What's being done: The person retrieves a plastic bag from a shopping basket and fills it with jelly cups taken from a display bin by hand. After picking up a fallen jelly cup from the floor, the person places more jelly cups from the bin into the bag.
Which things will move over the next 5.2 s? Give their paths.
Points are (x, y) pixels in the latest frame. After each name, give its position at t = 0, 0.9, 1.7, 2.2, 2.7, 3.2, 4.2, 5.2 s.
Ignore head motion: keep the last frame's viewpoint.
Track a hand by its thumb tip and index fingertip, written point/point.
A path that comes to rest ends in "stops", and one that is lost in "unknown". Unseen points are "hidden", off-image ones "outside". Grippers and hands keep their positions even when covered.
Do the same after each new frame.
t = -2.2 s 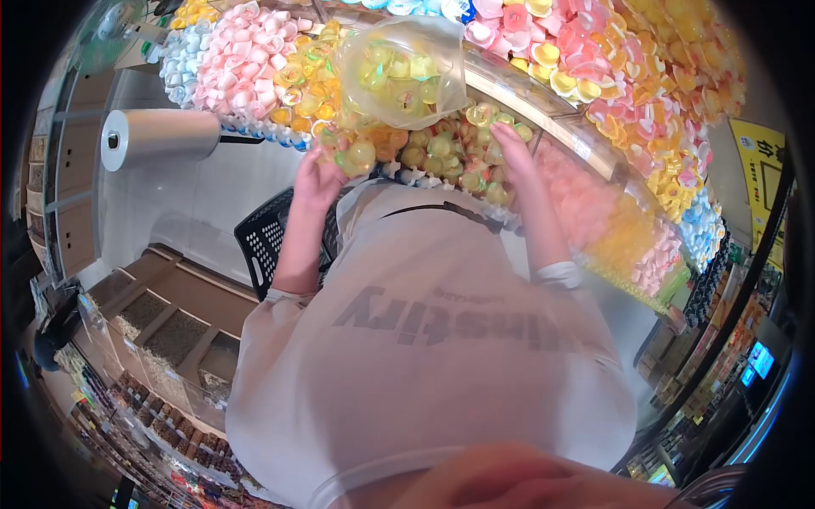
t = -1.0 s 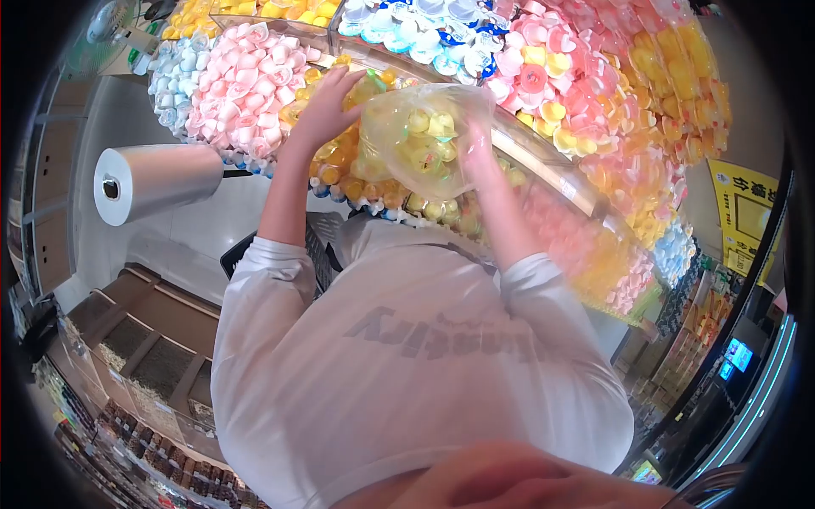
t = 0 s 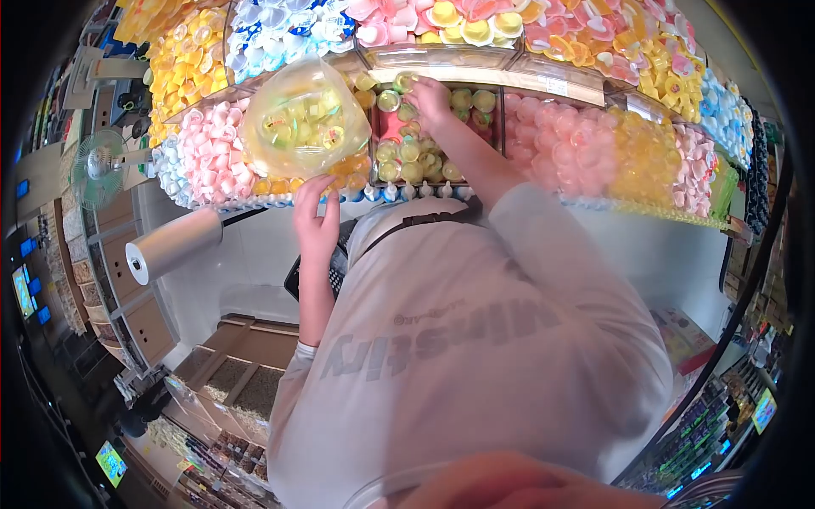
a few green jelly cups: (405, 84) (368, 79) (361, 90) (361, 90) hidden hidden hidden hidden
handful of green jelly cups: hidden hidden hidden hidden (387, 111) (413, 119) (412, 114) (357, 210)
left hand: (332, 193)/(332, 180) (344, 200)/(345, 188) (375, 199)/(375, 185) (400, 196)/(402, 178) (386, 208)/(386, 190) (377, 204)/(377, 189) (375, 204)/(376, 188) (357, 201)/(371, 189)
right hand: (411, 85)/(411, 81) (378, 82)/(378, 66) (459, 105)/(454, 102) (466, 140)/(468, 130) (391, 124)/(386, 97) (414, 133)/(411, 110) (406, 132)/(410, 109) (422, 121)/(411, 94)

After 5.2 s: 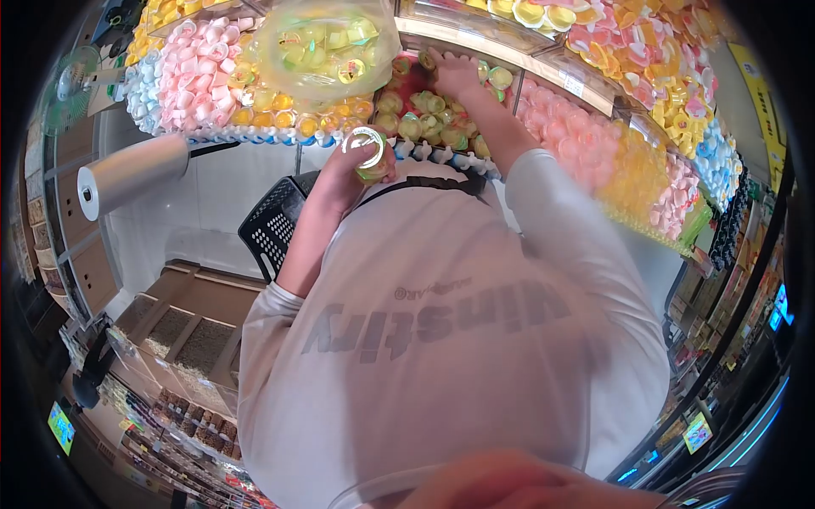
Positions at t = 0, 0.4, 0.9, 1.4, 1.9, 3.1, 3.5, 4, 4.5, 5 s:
handful of green jelly cups: (368, 154) (360, 156) (371, 145) (369, 145) (371, 145) (259, 67) (267, 60) (267, 60) hidden hidden
handful of green jelly cups: (429, 61) (418, 76) (420, 98) (426, 91) (432, 84) (250, 50) (256, 48) hidden hidden hidden
left hand: (374, 144)/(386, 134) (363, 144)/(374, 133) (378, 133)/(391, 126) (384, 131)/(396, 122) (375, 134)/(386, 126) (225, 70)/(220, 55) (242, 74)/(223, 66) (241, 81)/(219, 73) (411, 129)/(417, 116) (407, 136)/(411, 114)
right hand: (435, 81)/(432, 52) (420, 87)/(417, 64) (423, 112)/(413, 89) (398, 122)/(401, 95) (417, 94)/(421, 75) (242, 71)/(285, 48) (257, 100)/(260, 67) (445, 89)/(441, 79) (421, 129)/(423, 81) (428, 119)/(426, 96)

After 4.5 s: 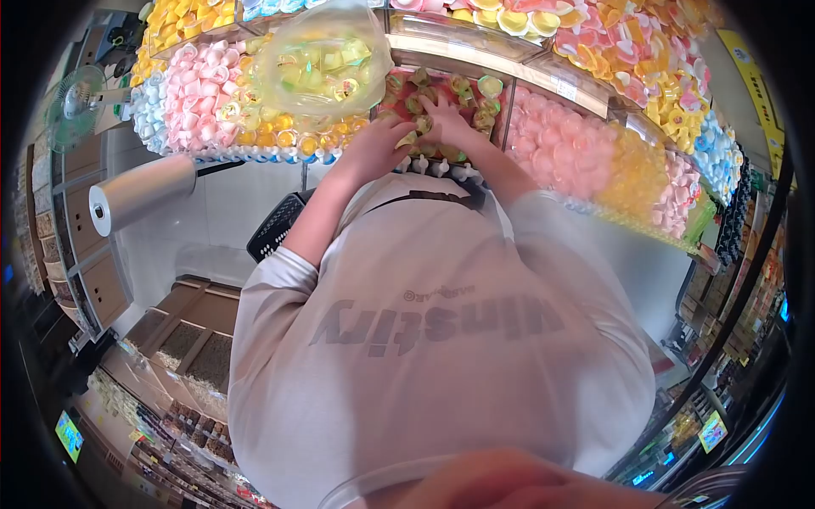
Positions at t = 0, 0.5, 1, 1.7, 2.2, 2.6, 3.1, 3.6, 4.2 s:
handful of green jelly cups: hidden (420, 113) (427, 121) (403, 39) hidden hidden hidden hidden hidden
handful of green jelly cups: hidden hidden hidden hidden (427, 128) (311, 79) (340, 28) hidden hidden
left hand: (405, 145)/(410, 131) (404, 151)/(408, 129) (404, 152)/(408, 134) (402, 148)/(408, 125) (417, 142)/(418, 120) (345, 93)/(327, 71) (345, 47)/(328, 24) (342, 61)/(342, 18) (402, 160)/(412, 143)
right hand: (418, 143)/(417, 96) (424, 133)/(421, 111) (433, 131)/(428, 102) (395, 64)/(383, 11) (400, 26)/(392, 9) (428, 54)/(424, 47) (408, 68)/(401, 61) (445, 95)/(438, 90) (486, 117)/(492, 103)

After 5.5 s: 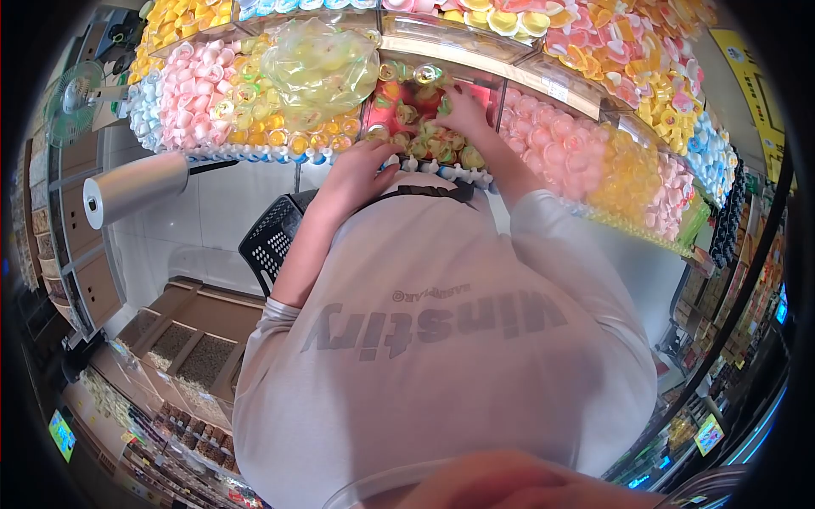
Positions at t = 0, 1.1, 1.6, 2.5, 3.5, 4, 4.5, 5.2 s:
handful of green jelly cups: (446, 104) (437, 102) (465, 97) (360, 165) (330, 168) (296, 171) (245, 43) (251, 46)
left hand: (394, 169)/(398, 150) (390, 174)/(393, 155) (388, 169)/(393, 150) (340, 142)/(368, 134) (303, 154)/(336, 134) (276, 158)/(306, 138) (254, 30)/(236, 25) (231, 112)/(229, 103)
right hand: (434, 121)/(444, 89) (434, 119)/(439, 89) (458, 90)/(464, 80) (381, 90)/(392, 93) (255, 38)/(270, 18) (414, 46)/(413, 41) (442, 113)/(441, 107) (458, 114)/(465, 100)

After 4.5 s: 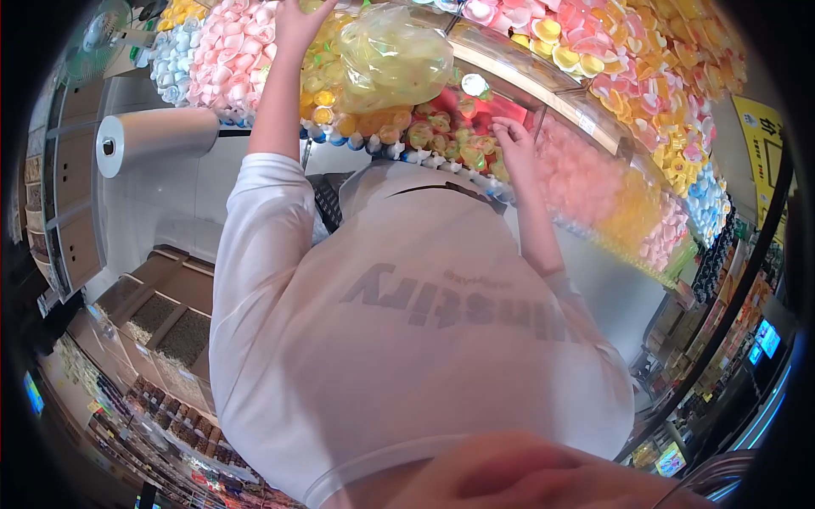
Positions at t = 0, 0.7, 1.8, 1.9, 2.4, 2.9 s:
handful of green jelly cups: (316, 10) (341, 14) hidden hidden hidden hidden
left hand: outside (302, 76)/(303, 66) (462, 144)/(471, 143) (464, 146)/(474, 144) (450, 146)/(459, 143) (448, 145)/(456, 142)
right hand: (495, 127)/(493, 120) (500, 128)/(507, 117) (503, 115)/(506, 108) (505, 116)/(506, 114) (494, 115)/(502, 114) (516, 111)/(520, 103)

